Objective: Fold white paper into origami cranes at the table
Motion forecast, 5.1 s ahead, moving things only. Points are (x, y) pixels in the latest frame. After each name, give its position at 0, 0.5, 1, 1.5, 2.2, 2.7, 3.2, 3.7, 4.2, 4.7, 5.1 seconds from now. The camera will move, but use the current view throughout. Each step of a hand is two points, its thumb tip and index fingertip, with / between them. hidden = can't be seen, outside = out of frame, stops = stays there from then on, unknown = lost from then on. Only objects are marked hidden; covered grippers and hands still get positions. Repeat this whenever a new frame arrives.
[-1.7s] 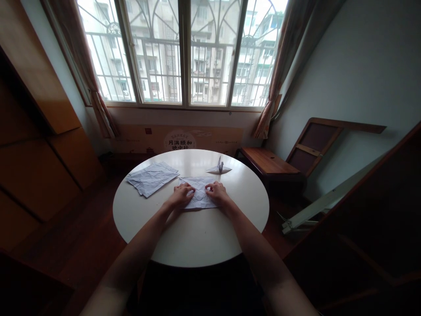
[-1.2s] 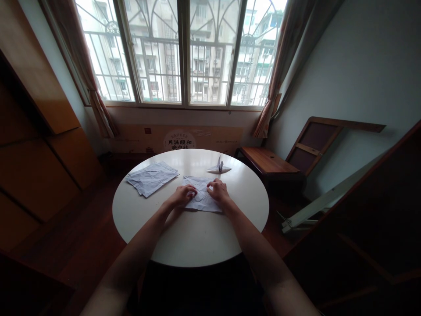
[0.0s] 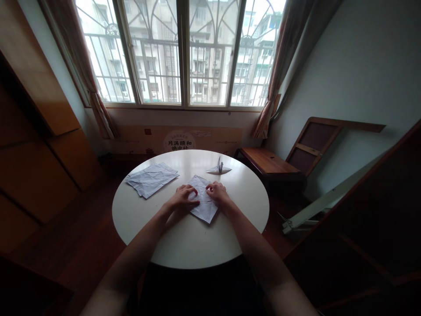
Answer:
left hand: (199, 203)/(197, 196) (199, 203)/(198, 196) (199, 203)/(198, 196) (199, 202)/(198, 195) (199, 201)/(198, 195) (199, 201)/(199, 195) (199, 201)/(199, 194) (199, 201)/(199, 194) (199, 202)/(199, 194) (194, 195)/(196, 192) (198, 201)/(197, 191)

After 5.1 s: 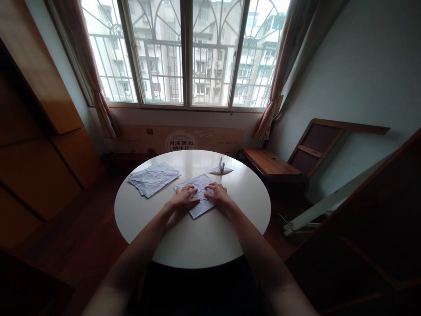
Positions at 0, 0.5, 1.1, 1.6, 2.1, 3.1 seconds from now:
left hand: (199, 201)/(198, 191) (199, 201)/(198, 191) (192, 192)/(191, 188) (182, 188)/(176, 186) (183, 189)/(175, 187) (179, 185)/(178, 184)

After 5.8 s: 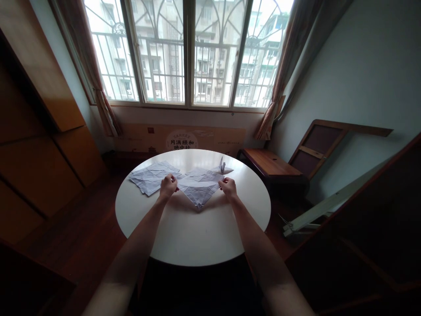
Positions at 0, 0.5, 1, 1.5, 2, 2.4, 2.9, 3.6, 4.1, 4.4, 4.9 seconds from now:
left hand: (177, 180)/(176, 181) (186, 188)/(185, 184) (196, 198)/(194, 189) (198, 206)/(198, 189) (197, 198)/(197, 190) stops
right hand: (219, 182)/(221, 183) (218, 188)/(220, 179) (206, 193)/(207, 188) stops

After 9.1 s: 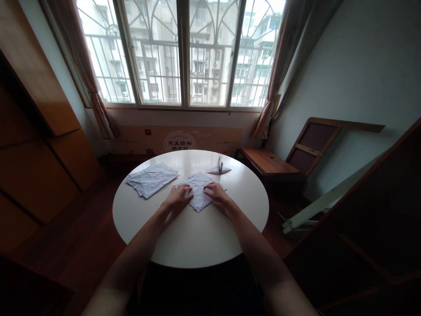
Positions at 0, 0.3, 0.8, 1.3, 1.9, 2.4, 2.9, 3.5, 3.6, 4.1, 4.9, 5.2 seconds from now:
right hand: (204, 192)/(203, 189) (204, 192)/(203, 189) (204, 192)/(203, 189) (204, 192)/(203, 189) (204, 192)/(203, 189) (201, 194)/(202, 187) (206, 191)/(211, 184) stops

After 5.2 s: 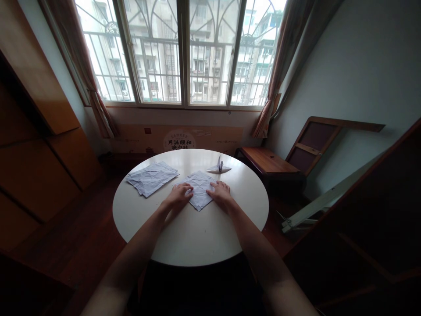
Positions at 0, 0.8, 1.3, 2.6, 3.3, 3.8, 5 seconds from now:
right hand: (206, 190)/(211, 183) (206, 190)/(211, 183) (206, 190)/(211, 183) (203, 190)/(209, 182) (202, 193)/(205, 185) stops

